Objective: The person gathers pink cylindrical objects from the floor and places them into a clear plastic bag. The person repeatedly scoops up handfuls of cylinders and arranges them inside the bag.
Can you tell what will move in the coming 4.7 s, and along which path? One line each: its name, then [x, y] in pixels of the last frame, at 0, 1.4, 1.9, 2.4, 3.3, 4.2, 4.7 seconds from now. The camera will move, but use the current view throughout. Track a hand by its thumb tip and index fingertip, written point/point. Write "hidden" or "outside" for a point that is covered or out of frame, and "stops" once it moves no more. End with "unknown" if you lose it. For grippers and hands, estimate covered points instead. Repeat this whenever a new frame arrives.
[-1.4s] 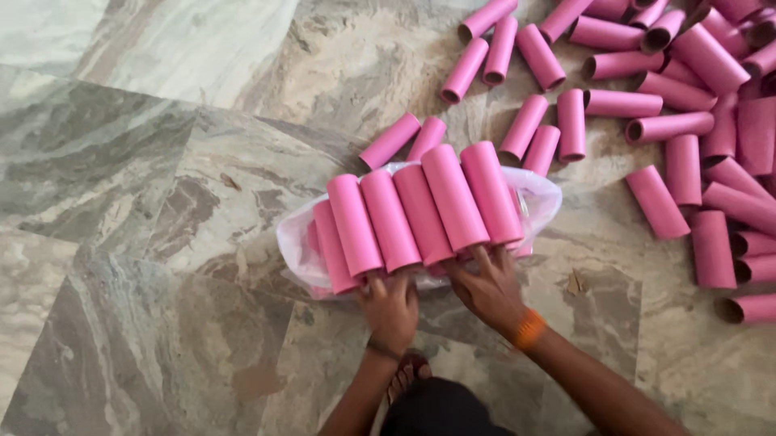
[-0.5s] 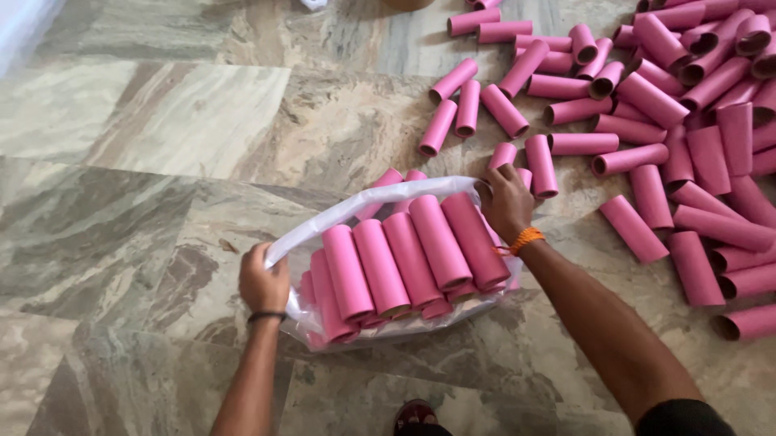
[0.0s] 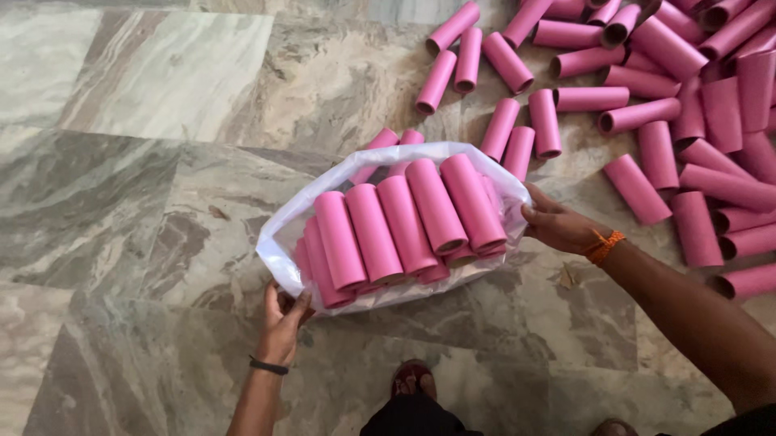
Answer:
clear plastic bag: [394, 230] [464, 218] [462, 228] [476, 225] [486, 238] [418, 236] [485, 203]
pink cardboard tube: [339, 240] [339, 240] [402, 229] [362, 237] hidden hidden hidden
left hand: [306, 295]/[291, 276] [332, 256]/[332, 237] [335, 274]/[321, 236] [335, 227]/[331, 212] [360, 266]/[346, 219] [459, 242]/[450, 195] [705, 282]/[718, 255]
right hand: [521, 207]/[503, 189] [607, 170]/[609, 152] [395, 290]/[384, 257] [362, 280]/[353, 257] [452, 292]/[435, 246] [643, 301]/[646, 294] outside

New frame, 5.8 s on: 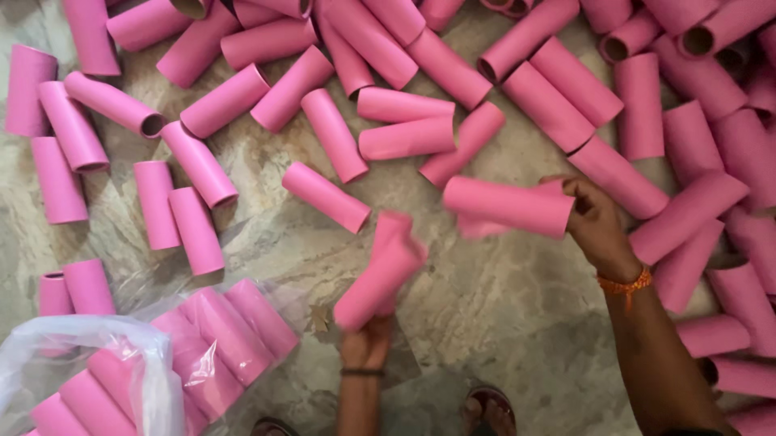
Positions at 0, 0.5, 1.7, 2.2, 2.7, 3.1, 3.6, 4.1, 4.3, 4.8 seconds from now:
bunch of pink cardboard tubes: [381, 272] [307, 202] [337, 165] [541, 199] [623, 190] [557, 231] [394, 323] outside outside [102, 407]
bunch of pink cardboard tubes: [507, 207] [495, 143] [403, 102] [604, 312] [601, 308] [610, 321] [519, 301] [259, 380] [67, 430] [132, 416]
left hand: [359, 290]/[370, 273] [325, 229]/[331, 224] [352, 199]/[358, 189] [504, 209]/[511, 192] [589, 184]/[601, 175] [517, 266]/[520, 249] [412, 353]/[416, 341] outside outside outside
right hand: [543, 198]/[546, 183] [500, 132]/[490, 121] [431, 144]/[436, 129] [590, 352]/[582, 333] [582, 341]/[582, 322] [592, 351]/[588, 322] [515, 339]/[499, 323] outside outside outside

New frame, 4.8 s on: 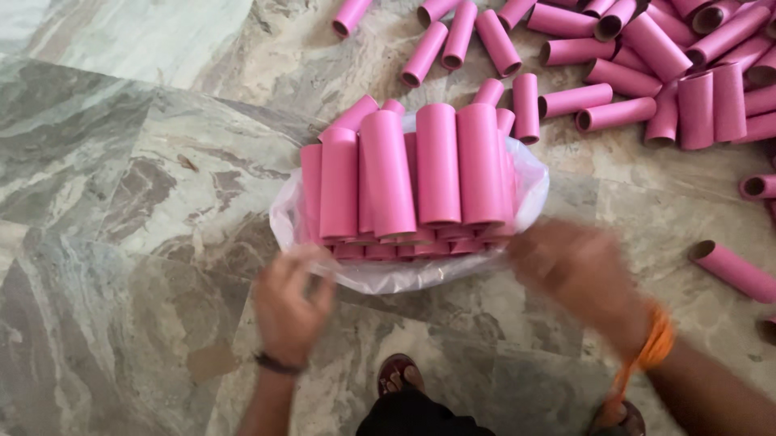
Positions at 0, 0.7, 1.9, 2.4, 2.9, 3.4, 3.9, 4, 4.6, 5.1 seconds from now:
clear plastic bag: [409, 212] [414, 209] [426, 196] [455, 189] [474, 189] [444, 197] [493, 198] [491, 199] [493, 194] [525, 200]
left hand: [335, 261]/[322, 246] [321, 138]/[304, 158] [217, 196]/[224, 187] [219, 210]/[223, 198] [382, 210]/[361, 166] [572, 235]/[586, 197] [573, 199]/[576, 180] [571, 210]/[577, 188] [591, 223]/[591, 206] [429, 195]/[404, 170]
right hand: [500, 250]/[496, 232] [529, 115]/[537, 117] [626, 165]/[633, 154] [675, 129]/[685, 110] [646, 149]/[629, 141] [584, 183]/[571, 183] [638, 174]/[624, 157] [645, 174]/[629, 157] [643, 171]/[627, 158] [560, 209]/[580, 151]

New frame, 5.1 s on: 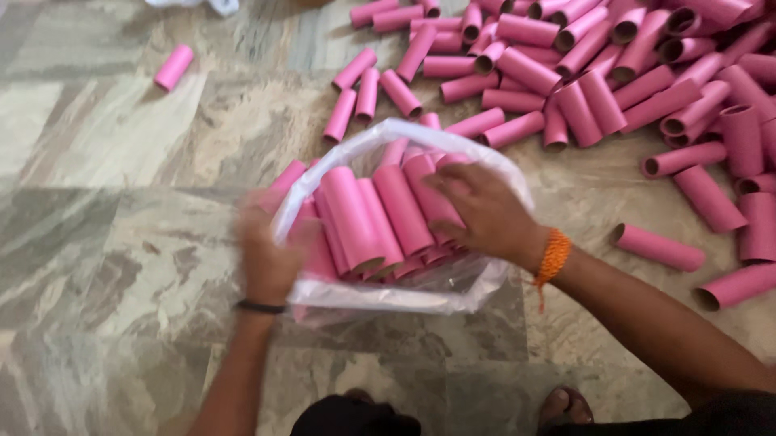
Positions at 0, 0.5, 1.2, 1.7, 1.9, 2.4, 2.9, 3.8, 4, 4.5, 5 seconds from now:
clear plastic bag: [398, 224] [367, 237] [310, 239] [328, 255] [362, 220] stops
pink cardboard tube: [353, 219] [345, 216] [271, 260] [266, 270] [285, 268] hidden hidden hidden hidden hidden hidden
left hand: [333, 237]/[311, 220] [238, 284]/[255, 263] [219, 262]/[231, 246] [223, 276]/[227, 250] [273, 278]/[277, 254] [608, 342]/[624, 321] outside outside outside outside outside
right hand: [432, 225]/[428, 174] [357, 268]/[334, 227] [280, 287]/[268, 273] [278, 297]/[280, 286] [395, 328]/[388, 295] outside outside outside outside outside outside

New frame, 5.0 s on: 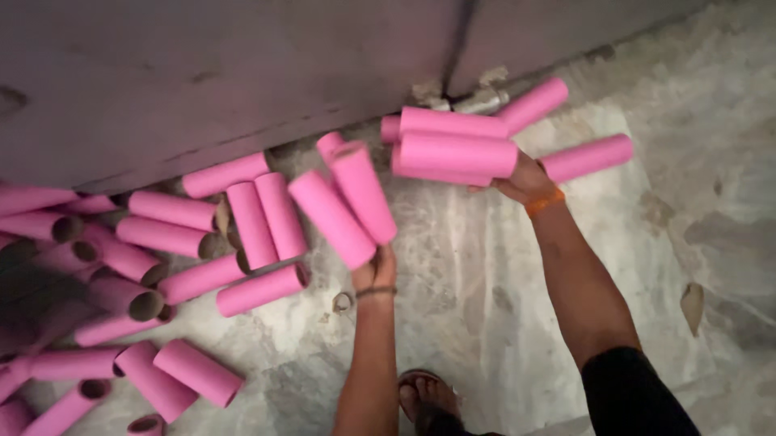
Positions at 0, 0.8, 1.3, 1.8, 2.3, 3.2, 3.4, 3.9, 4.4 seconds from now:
bunch of pink cardboard tubes: [346, 206] [233, 308] [254, 405] outside hidden outside stops
bunch of pink cardboard tubes: [453, 147] [285, 232] [312, 247] [313, 358] hidden outside stops
left hand: [350, 231]/[354, 216] [207, 335]/[198, 320] outside/[246, 424] outside unknown
right hand: [485, 156]/[474, 141] [310, 268]/[321, 245] [365, 271]/[360, 255] [346, 348]/[323, 337] unknown

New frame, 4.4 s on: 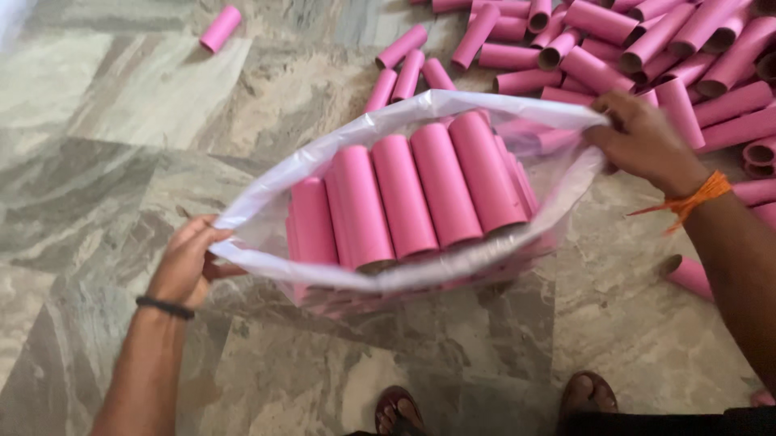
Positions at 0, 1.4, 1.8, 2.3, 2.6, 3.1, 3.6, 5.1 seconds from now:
clear plastic bag: [406, 203] [416, 192] [410, 186] [408, 188] [404, 186] [387, 197] [369, 183] [518, 225]
bunch of pink cardboard tubes: hidden hidden hidden hidden hidden hidden [702, 271] [676, 250]
pink cardboard tube: [487, 172] [547, 163] [547, 166] hidden hidden hidden hidden hidden
pink cardboard tube: [405, 196] [405, 196] [405, 196] [435, 169] [254, 218] [258, 227] hidden hidden
left hand: [222, 227]/[232, 217] [551, 203]/[557, 176] [512, 200]/[509, 157] [210, 218]/[214, 204] [217, 198]/[215, 178] [206, 217]/[200, 184] [423, 272]/[434, 234] [627, 239]/[635, 215]
right hand: [585, 130]/[583, 115] [589, 144]/[574, 100] [546, 149]/[560, 88] [446, 220]/[420, 177] [282, 252]/[246, 224] [275, 272]/[257, 227] [606, 296]/[610, 279] outside

